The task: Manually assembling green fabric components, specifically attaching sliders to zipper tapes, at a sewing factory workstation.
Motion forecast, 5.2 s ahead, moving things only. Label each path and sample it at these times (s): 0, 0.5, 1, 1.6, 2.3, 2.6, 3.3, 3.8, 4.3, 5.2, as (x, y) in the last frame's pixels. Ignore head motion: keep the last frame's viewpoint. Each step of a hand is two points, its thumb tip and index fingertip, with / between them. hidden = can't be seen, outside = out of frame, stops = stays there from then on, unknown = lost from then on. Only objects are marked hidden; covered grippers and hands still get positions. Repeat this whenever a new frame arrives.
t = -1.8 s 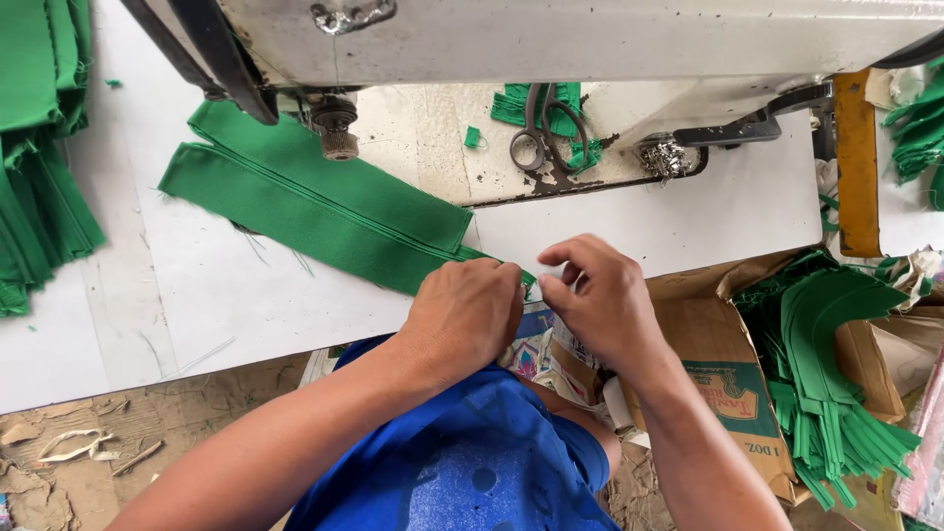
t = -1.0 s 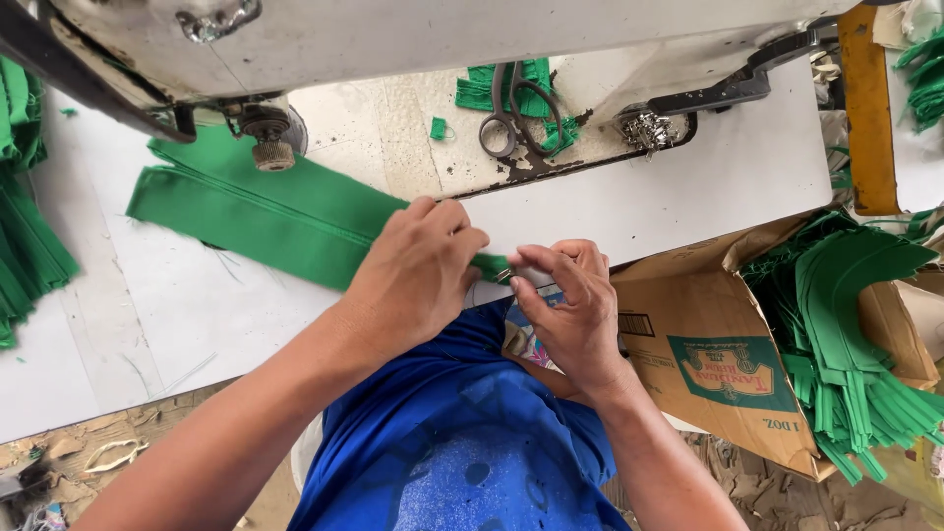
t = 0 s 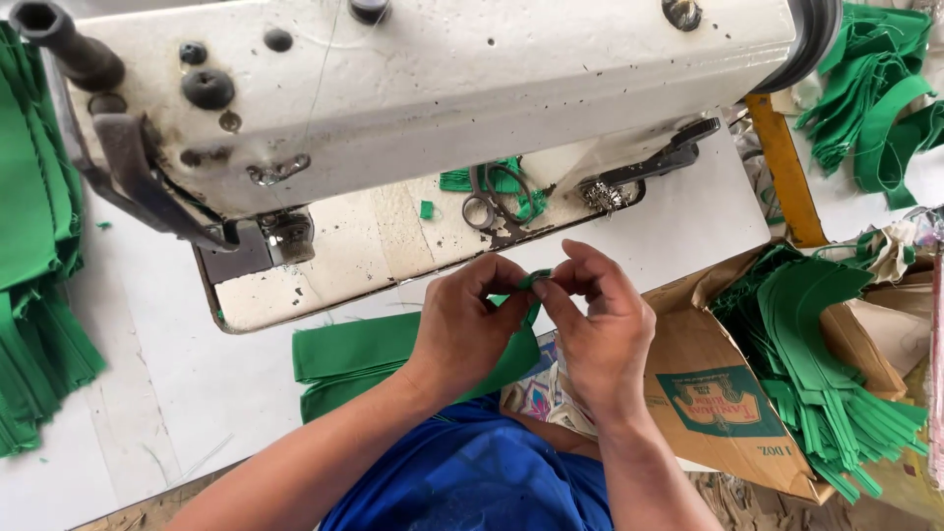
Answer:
green fabric zipper panel: (381, 361) (378, 357) (369, 360) (361, 359) (358, 367) (354, 365) (355, 359) (402, 390) (418, 389) (409, 399)
small metal zipper slider: (540, 274) (540, 273) (564, 287) (588, 344) hidden hidden (547, 289) (552, 287) hidden hidden
left hand: (527, 293)/(525, 290) (527, 278)/(538, 273) (549, 283)/(551, 291) (545, 295)/(555, 303) (548, 303)/(556, 306) (544, 304)/(548, 312) (533, 306)/(528, 313) (539, 279)/(534, 286) (553, 283)/(541, 283) (542, 289)/(540, 292)
right hand: (537, 281)/(564, 248) (546, 279)/(546, 274) (566, 291)/(564, 291) (566, 307)/(563, 309) (577, 301)/(579, 285) (561, 311)/(555, 299) (552, 295)/(564, 292) (560, 286)/(564, 287) (581, 280)/(572, 287) (557, 279)/(566, 280)

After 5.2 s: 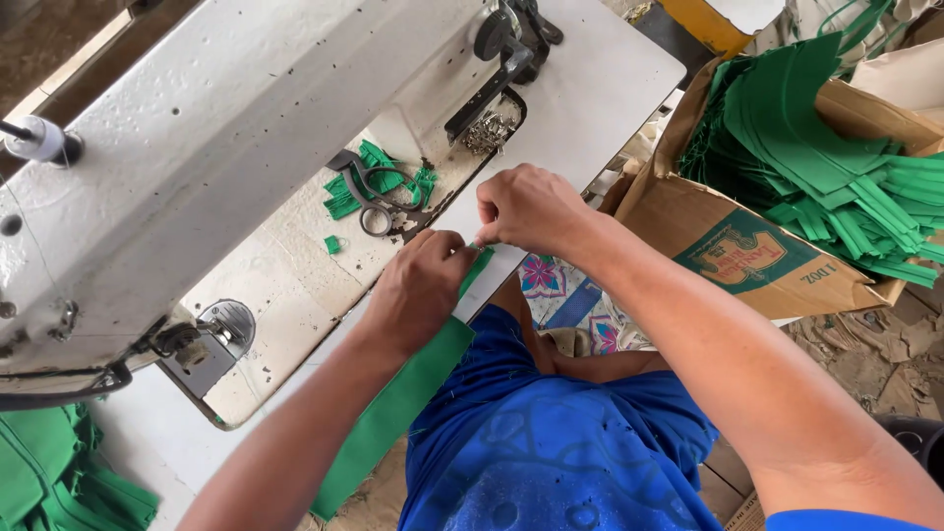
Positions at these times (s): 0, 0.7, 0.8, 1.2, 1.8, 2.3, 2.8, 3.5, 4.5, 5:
green fabric zipper panel: (391, 410) (200, 394) (206, 390) (210, 391) (209, 392) (212, 389) (215, 389) (215, 384) (226, 388) (214, 397)
small metal zipper slider: hidden (402, 358) (403, 361) (402, 370) (401, 373) (404, 371) hidden hidden hidden (343, 420)
left hand: (461, 255)/(463, 258) (323, 403)/(340, 392) (337, 397)/(345, 401) (391, 376)/(391, 368) (391, 375)/(391, 381) (394, 372)/(398, 383) (399, 371)/(401, 380) (407, 363)/(410, 341) (371, 405)/(370, 423) (350, 436)/(346, 425)
right hand: (481, 236)/(490, 232) (412, 370)/(409, 354) (407, 375)/(403, 358) (419, 370)/(408, 353) (414, 372)/(399, 357) (424, 384)/(405, 381) (422, 385)/(408, 377) (398, 374)/(407, 370) (393, 414)/(397, 367) (380, 422)/(404, 432)

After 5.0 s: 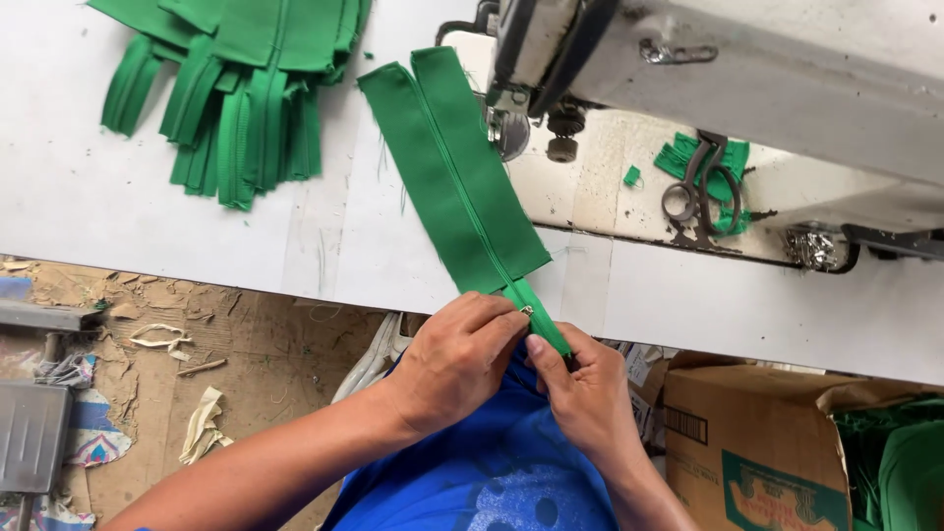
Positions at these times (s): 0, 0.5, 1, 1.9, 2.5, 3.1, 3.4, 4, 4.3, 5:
green fabric zipper panel: (454, 174) (450, 175) (461, 187) (460, 259) (463, 249) (613, 363) (610, 367) (594, 392) (581, 384) (528, 344)
small metal zipper slider: (525, 311) hidden hidden hidden (402, 146) (599, 385) (604, 396) (583, 382) (596, 350) (549, 306)
left hand: (514, 326)/(526, 318) (517, 327)/(540, 295) (456, 221)/(461, 247) (384, 139)/(395, 156) (406, 171)/(392, 109) (586, 410)/(581, 411) (578, 407)/(573, 411) (597, 383)/(593, 379) (589, 355)/(565, 379) (505, 264)/(516, 299)
right hand: (533, 339)/(532, 363) (526, 347)/(531, 389) (531, 372)/(538, 421) (531, 431)/(518, 444) (546, 402)/(533, 403) (607, 400)/(659, 397) (624, 406)/(624, 407) (612, 387)/(616, 374) (598, 376)/(601, 363) (548, 346)/(563, 312)

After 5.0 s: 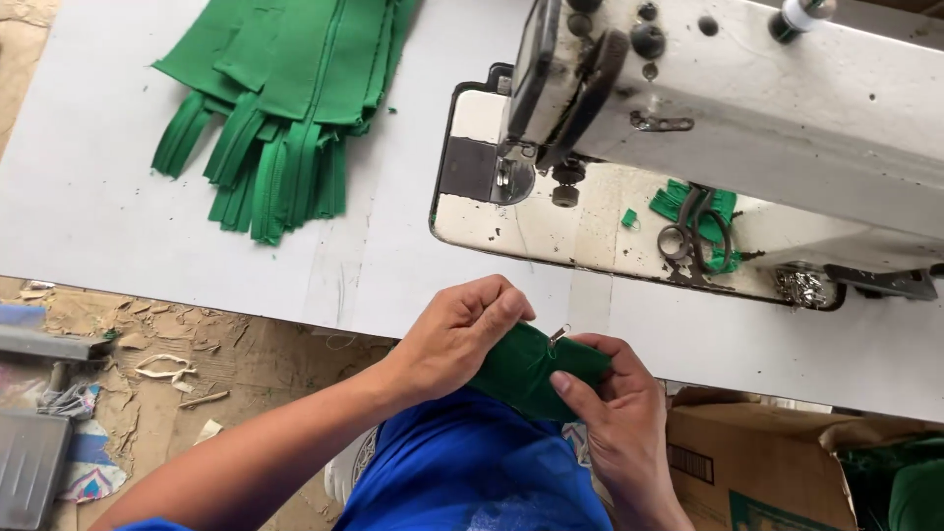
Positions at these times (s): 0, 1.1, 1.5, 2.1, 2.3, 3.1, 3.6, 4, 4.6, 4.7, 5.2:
green fabric zipper panel: (538, 372) (546, 383) (549, 380) (576, 382) (573, 390) (586, 390) (589, 389) (586, 388) (575, 385) (571, 382) (588, 389)
small metal zipper slider: (558, 336) (584, 357) (588, 354) (594, 362) (593, 367) (590, 385) (591, 391) (597, 381) (601, 372) (600, 377) (595, 404)
left hand: (519, 296)/(527, 329) (562, 358)/(566, 365) (567, 341)/(565, 350) (581, 366)/(577, 370) (568, 379)/(587, 383) (578, 391)/(582, 394) (581, 398)/(590, 394) (585, 382)/(591, 389) (586, 407)/(589, 384) (561, 389)/(581, 379) (548, 367)/(546, 393)
right hand: (557, 375)/(570, 343) (595, 361)/(581, 377) (606, 370)/(588, 370) (613, 390)/(607, 386) (608, 420)/(605, 429) (595, 402)/(617, 362) (593, 404)/(611, 384) (595, 399)/(612, 376) (612, 381)/(610, 369) (611, 382)/(618, 367) (633, 395)/(626, 396)

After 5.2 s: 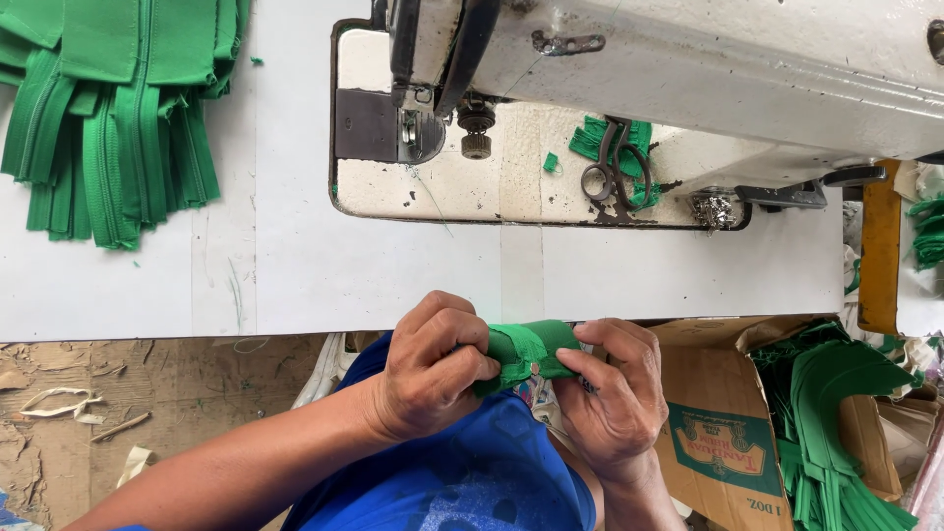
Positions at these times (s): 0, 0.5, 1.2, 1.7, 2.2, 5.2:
small metal zipper slider: (534, 369) (537, 366) (533, 360) (533, 355) (530, 341) hidden
left hand: (481, 341)/(482, 368) (487, 337)/(483, 365) (504, 350)/(483, 354) (529, 355)/(519, 335) (518, 321)/(518, 333) unknown
right hand: (570, 350)/(564, 353) (555, 360)/(555, 348) (552, 363)/(552, 361) (555, 354)/(562, 341) (562, 331)/(550, 334) unknown

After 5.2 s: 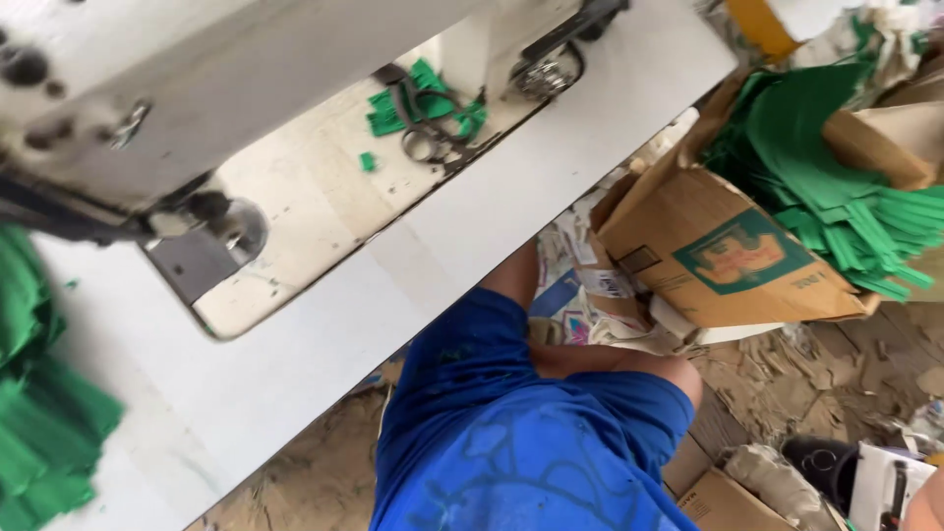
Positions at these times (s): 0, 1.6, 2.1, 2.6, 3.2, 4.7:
green fabric zipper panel: hidden hidden (834, 186) (849, 149) (601, 338) hidden

